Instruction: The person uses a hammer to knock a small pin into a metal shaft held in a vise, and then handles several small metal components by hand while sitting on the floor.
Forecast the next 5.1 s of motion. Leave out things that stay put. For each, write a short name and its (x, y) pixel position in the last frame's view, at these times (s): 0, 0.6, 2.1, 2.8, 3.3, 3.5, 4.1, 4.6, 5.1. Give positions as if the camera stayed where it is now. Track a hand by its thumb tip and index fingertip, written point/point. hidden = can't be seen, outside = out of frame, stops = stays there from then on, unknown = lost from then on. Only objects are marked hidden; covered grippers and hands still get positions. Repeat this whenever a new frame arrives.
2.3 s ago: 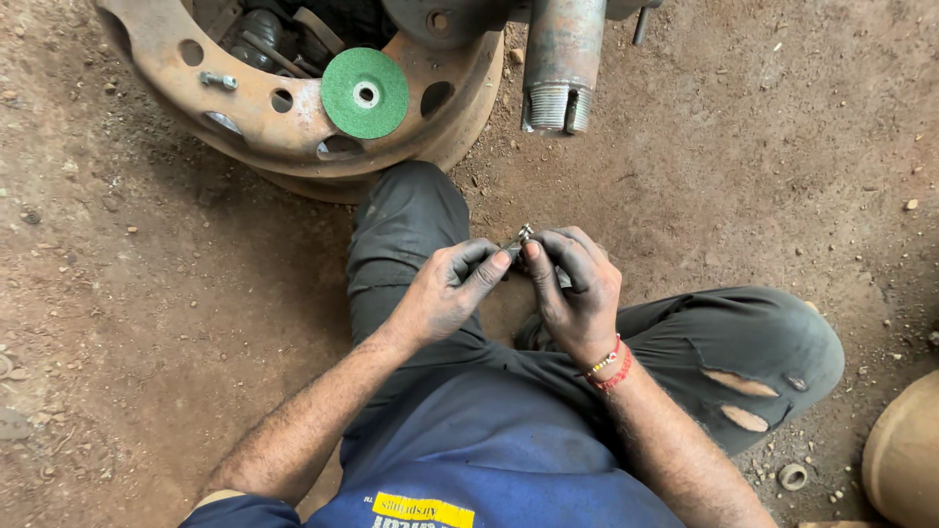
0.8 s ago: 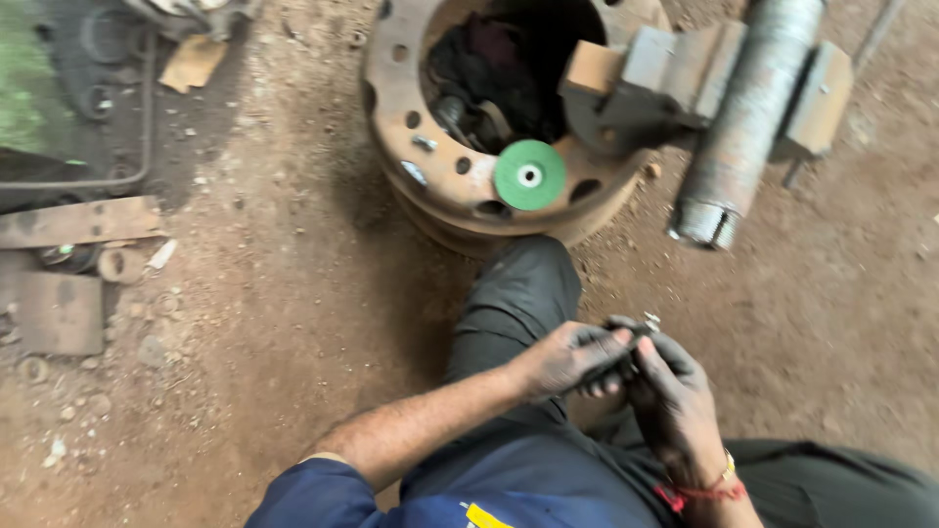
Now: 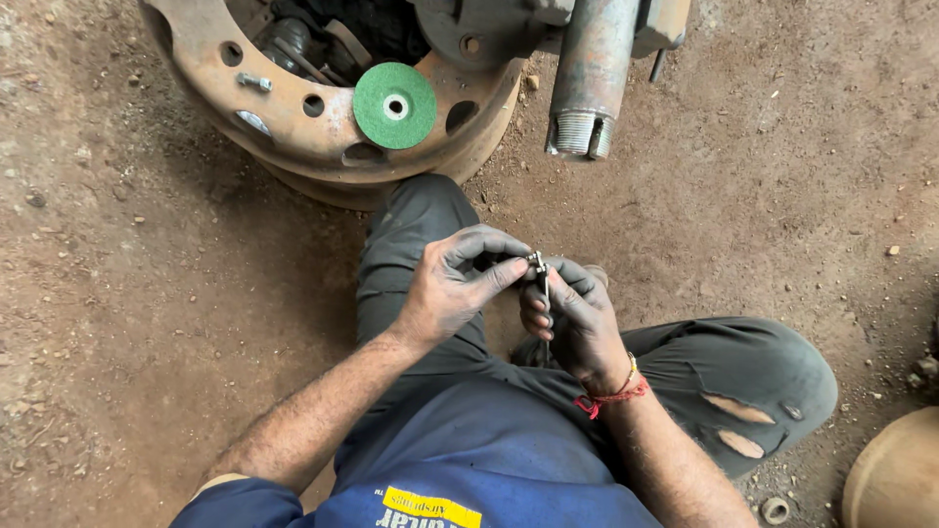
flat metal pin spanner: (546, 298) (532, 293) (552, 288) (540, 296) (527, 270) stops
left hand: (520, 267)/(525, 256) (518, 260)/(512, 254) (526, 277)/(534, 262) (517, 261)/(522, 259) (503, 239)/(506, 233) (501, 241)/(506, 224) (498, 240)/(507, 225) stops
right hand: (556, 272)/(533, 274) (545, 277)/(526, 278) (530, 287)/(538, 274) (551, 274)/(523, 287) (531, 282)/(518, 256) (539, 281)/(515, 266) (534, 280)/(513, 268) (522, 288)/(523, 257) (531, 280)/(525, 260)

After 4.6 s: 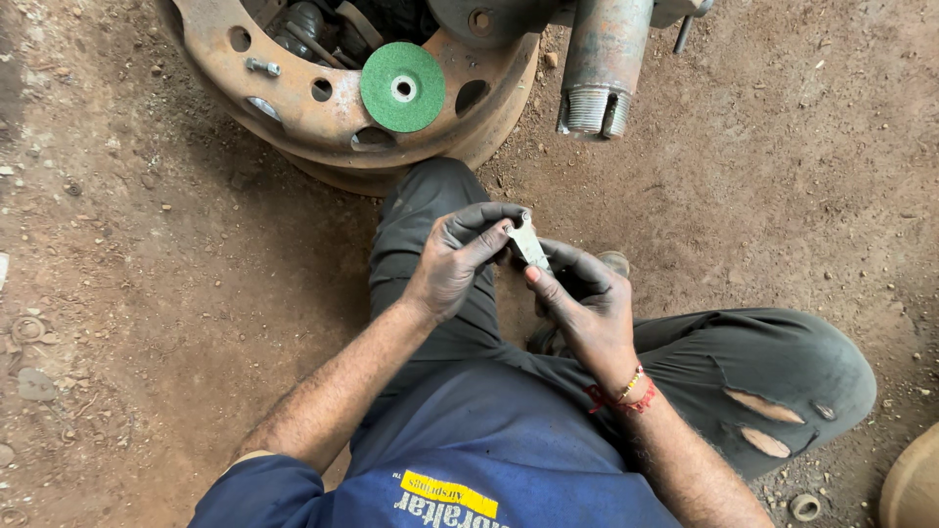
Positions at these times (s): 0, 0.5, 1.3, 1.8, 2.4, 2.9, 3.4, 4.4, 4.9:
left hand: (504, 231)/(521, 215) (501, 225)/(518, 210) (502, 223)/(512, 212) (501, 220)/(518, 210) (506, 224)/(515, 209) (502, 227)/(505, 205) (498, 223)/(500, 211) (500, 226)/(506, 218) (508, 233)/(510, 223)

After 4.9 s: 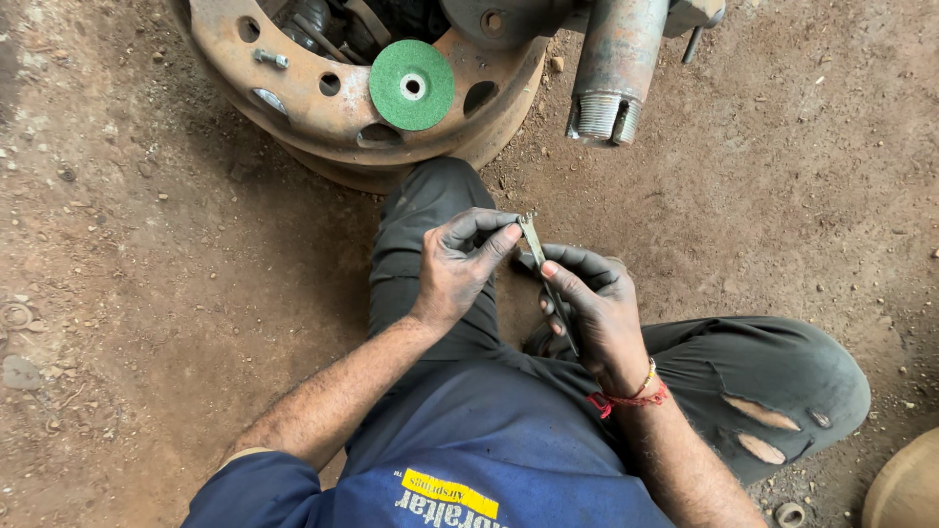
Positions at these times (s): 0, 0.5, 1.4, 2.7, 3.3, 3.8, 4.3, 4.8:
left hand: (515, 233)/(517, 223) (517, 233)/(521, 225) (512, 231)/(532, 240) (516, 242)/(518, 232) (526, 237)/(525, 221) (510, 251)/(512, 228) (508, 248)/(509, 221) (517, 249)/(519, 212)
right hand: (549, 267)/(536, 253) (553, 267)/(539, 254) (548, 270)/(534, 260) (547, 271)/(561, 246) (540, 273)/(552, 250) (535, 278)/(540, 260) (531, 277)/(543, 254) (532, 279)/(545, 253)

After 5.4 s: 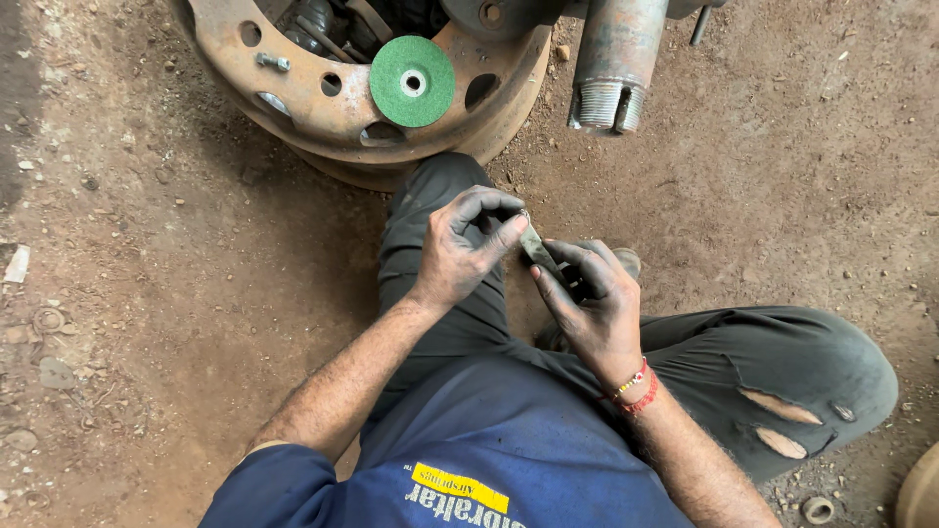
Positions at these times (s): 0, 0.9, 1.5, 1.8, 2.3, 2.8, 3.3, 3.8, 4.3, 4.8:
right hand: (536, 274)/(548, 242) (542, 281)/(536, 240) (537, 282)/(534, 241) (537, 281)/(535, 243) (538, 282)/(536, 242) (542, 282)/(538, 241) (543, 277)/(550, 238) (559, 274)/(567, 240) (557, 277)/(564, 244) (549, 279)/(549, 247)

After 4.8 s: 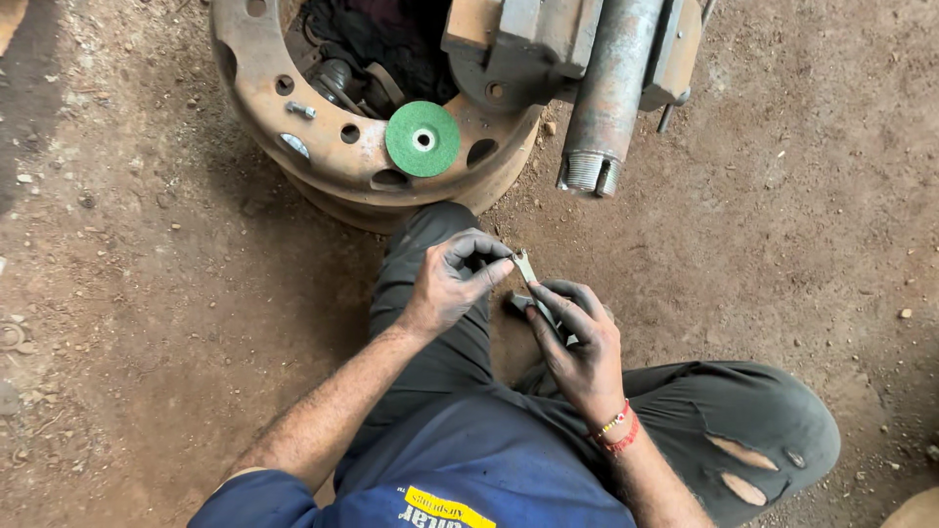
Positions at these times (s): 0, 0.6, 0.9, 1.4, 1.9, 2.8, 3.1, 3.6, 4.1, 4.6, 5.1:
flat metal pin spanner: (536, 293) (536, 296) (536, 296) (537, 296) (514, 279) (425, 139) (422, 136) (397, 145) stops
small dark hammer: (519, 305) (519, 305) (519, 305) (519, 305) (519, 305) (518, 304) (518, 301) (522, 309) (567, 318) (513, 232) (494, 237)
left hand: (508, 265)/(506, 259) (506, 259)/(505, 265) (508, 258)/(506, 262) (512, 270)/(507, 263) (527, 287)/(533, 293) (422, 143)/(426, 121) (424, 141)/(428, 124) (553, 350)/(573, 335) (594, 328)/(571, 325) (539, 224)/(529, 232) (482, 212)/(488, 188)
right hand: (531, 314)/(533, 285) (533, 316)/(535, 286) (536, 312)/(541, 285) (535, 314)/(541, 288) (517, 313)/(525, 283) (515, 318)/(515, 295) (517, 319)/(515, 295) (593, 285)/(597, 270) (610, 287)/(611, 273) (582, 295)/(584, 277) (520, 338)/(517, 317)

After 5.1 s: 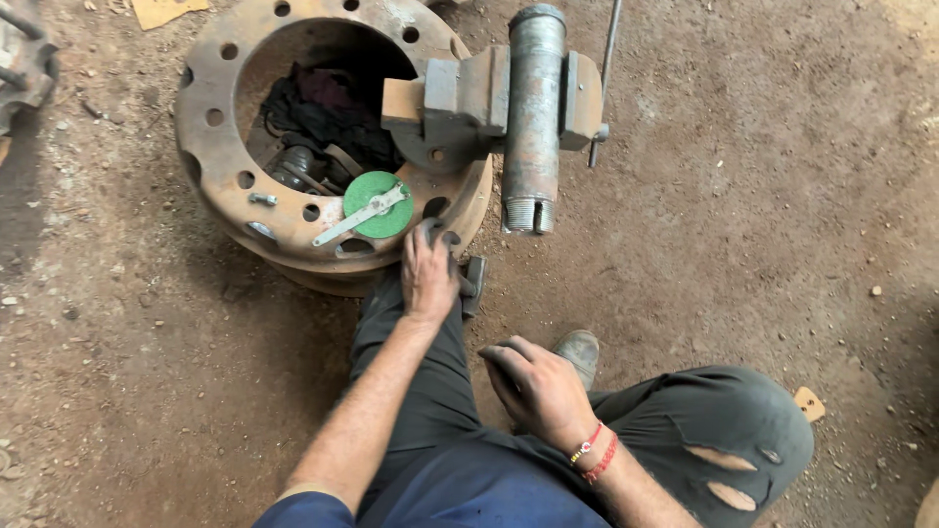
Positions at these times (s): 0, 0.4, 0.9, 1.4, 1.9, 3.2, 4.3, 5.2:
left hand: (449, 261)/(450, 238) (476, 256)/(469, 237) (494, 251)/(503, 214) (465, 239)/(504, 224) (426, 257)/(412, 259) (380, 190)/(370, 167) (375, 196)/(361, 170) (373, 198)/(360, 171)
right hand: (492, 373)/(486, 353) (492, 381)/(483, 361) (489, 389)/(479, 367) (484, 391)/(479, 373) (482, 392)/(475, 373) (539, 416)/(515, 377) (514, 375)/(511, 364) (478, 425)/(483, 416)

